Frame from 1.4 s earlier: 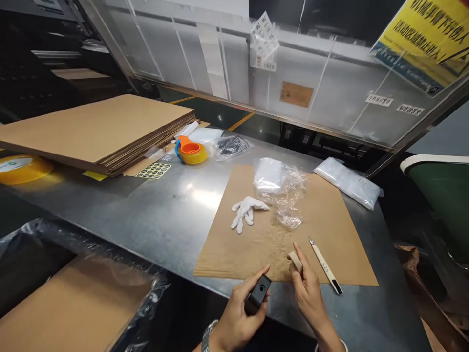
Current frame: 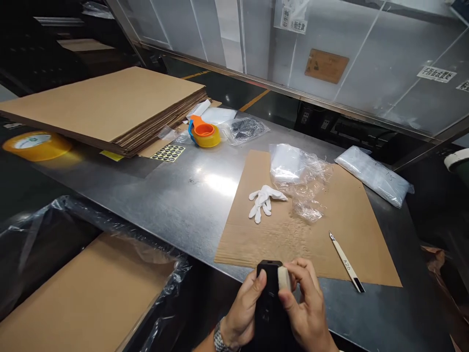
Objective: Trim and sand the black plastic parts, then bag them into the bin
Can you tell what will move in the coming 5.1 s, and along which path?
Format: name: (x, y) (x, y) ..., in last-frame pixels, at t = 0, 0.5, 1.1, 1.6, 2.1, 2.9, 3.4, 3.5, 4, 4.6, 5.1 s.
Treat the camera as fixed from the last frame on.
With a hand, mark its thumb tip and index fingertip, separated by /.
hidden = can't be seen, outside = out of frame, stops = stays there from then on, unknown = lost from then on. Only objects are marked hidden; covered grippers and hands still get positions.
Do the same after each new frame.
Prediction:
black plastic housing: (268, 298) (269, 313) (273, 339) (280, 313) (274, 309) (296, 322) (292, 342) (292, 342) (275, 305) (257, 289) (253, 293)
beige wedge-shaped sanding block: (284, 281) (280, 284) (280, 309) outside outside (319, 256) stops
cream-handled trimming knife: (347, 263) (347, 263) (347, 263) (347, 263) (347, 263) (347, 263) (347, 263) (347, 263) (342, 256) (298, 338) (293, 349)
left hand: (264, 269)/(275, 273) (270, 280)/(279, 274) (266, 284)/(299, 297) (276, 287)/(298, 307) (269, 276)/(286, 287) (296, 328)/(299, 295) (283, 318)/(308, 327) (283, 319)/(308, 326) (266, 278)/(292, 303) (244, 272)/(269, 276) (237, 279)/(265, 279)
right hand: (284, 296)/(282, 271) (276, 297)/(275, 279) (280, 320)/(278, 298) outside/(271, 346) outside (298, 293)/(300, 270) (304, 313)/(305, 293) (303, 314)/(305, 299) (337, 252)/(342, 253) (302, 351)/(292, 319) outside/(290, 327)

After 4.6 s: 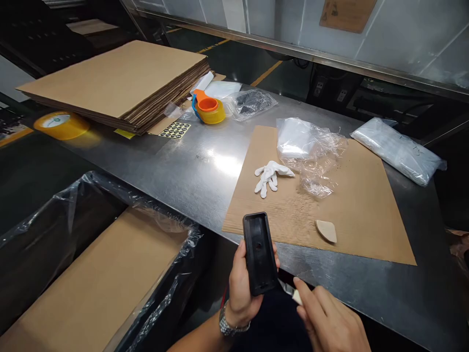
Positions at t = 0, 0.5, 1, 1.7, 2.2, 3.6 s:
cream-handled trimming knife: (300, 299) (294, 307) (293, 305) (292, 308) (293, 306) (291, 301)
left hand: (247, 237)/(272, 243) (240, 242)/(267, 244) (236, 247)/(262, 245) (236, 250)/(265, 246) (237, 249)/(264, 251) (247, 244)/(269, 254)
right hand: (302, 310)/(294, 282) (295, 316)/(292, 289) (296, 314)/(293, 291) (296, 314)/(293, 293) (297, 311)/(294, 290) (300, 305)/(301, 321)

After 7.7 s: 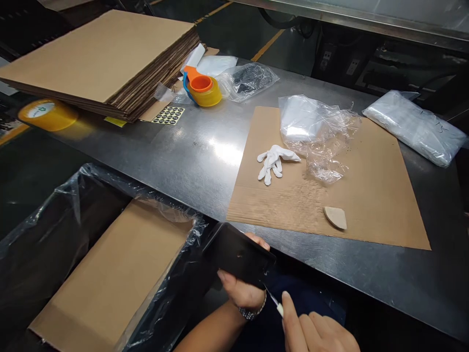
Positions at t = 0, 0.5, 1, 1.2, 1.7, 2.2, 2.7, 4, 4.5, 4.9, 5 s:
black plastic housing: (239, 255) (240, 257) (246, 249) (252, 244) (280, 252) (291, 258) (291, 278) (290, 287) (288, 288) (287, 279) (286, 276)
cream-handled trimming knife: hidden hidden (293, 294) (319, 268) (367, 218) (375, 231) stops
left hand: (220, 270)/(241, 236) (222, 271)/(241, 234) (228, 255)/(250, 234) (235, 239)/(261, 231) (272, 234)/(295, 249) (286, 247)/(299, 258) (291, 257)/(309, 263) (290, 267)/(303, 264) (288, 265)/(305, 286) (285, 254)/(307, 279) (283, 252)/(302, 275)

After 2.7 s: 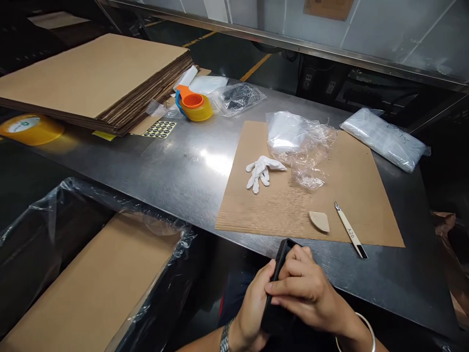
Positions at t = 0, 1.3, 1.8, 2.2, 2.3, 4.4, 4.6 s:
black plastic housing: (278, 284) (277, 293) (276, 294) (275, 285) (274, 282) (292, 204) (292, 204)
left hand: (276, 259)/(293, 264) (274, 269)/(287, 267) (272, 267)/(289, 287) (270, 258)/(290, 280) (268, 255)/(286, 276) unknown
right hand: (272, 301)/(264, 295) (290, 269)/(288, 248) (300, 248)/(289, 255) (299, 249)/(288, 241) (296, 261)/(286, 245) (288, 137)/(289, 132) (291, 137)/(293, 132)

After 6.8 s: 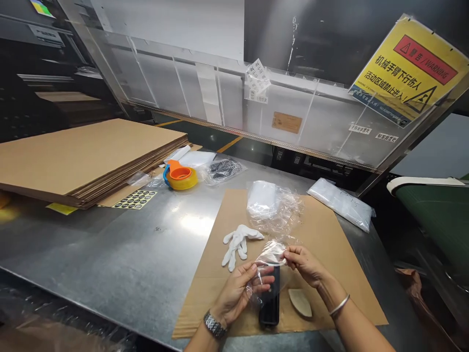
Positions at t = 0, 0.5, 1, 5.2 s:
small clear plastic bag: (267, 266) (261, 281) (241, 291) hidden
left hand: (262, 265)/(266, 264) (262, 286)/(260, 297) (235, 284)/(242, 277) (309, 331)/(302, 284)
right hand: (281, 252)/(281, 262) (262, 294)/(274, 299) (271, 289)/(273, 291) (376, 339)/(334, 308)

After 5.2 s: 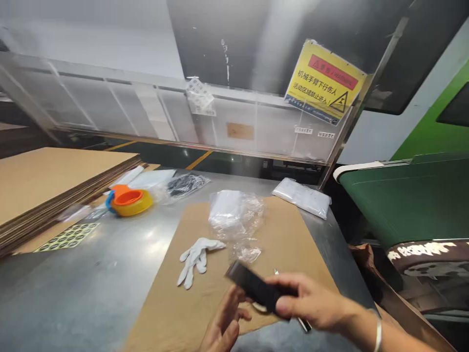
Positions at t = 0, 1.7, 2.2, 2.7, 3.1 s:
beige wedge-shaped sanding block: (260, 307) outside outside outside outside
black plastic housing: (258, 288) outside outside outside outside
left hand: (231, 321)/(241, 280) outside outside outside outside
right hand: (276, 308)/(258, 293) outside outside outside outside

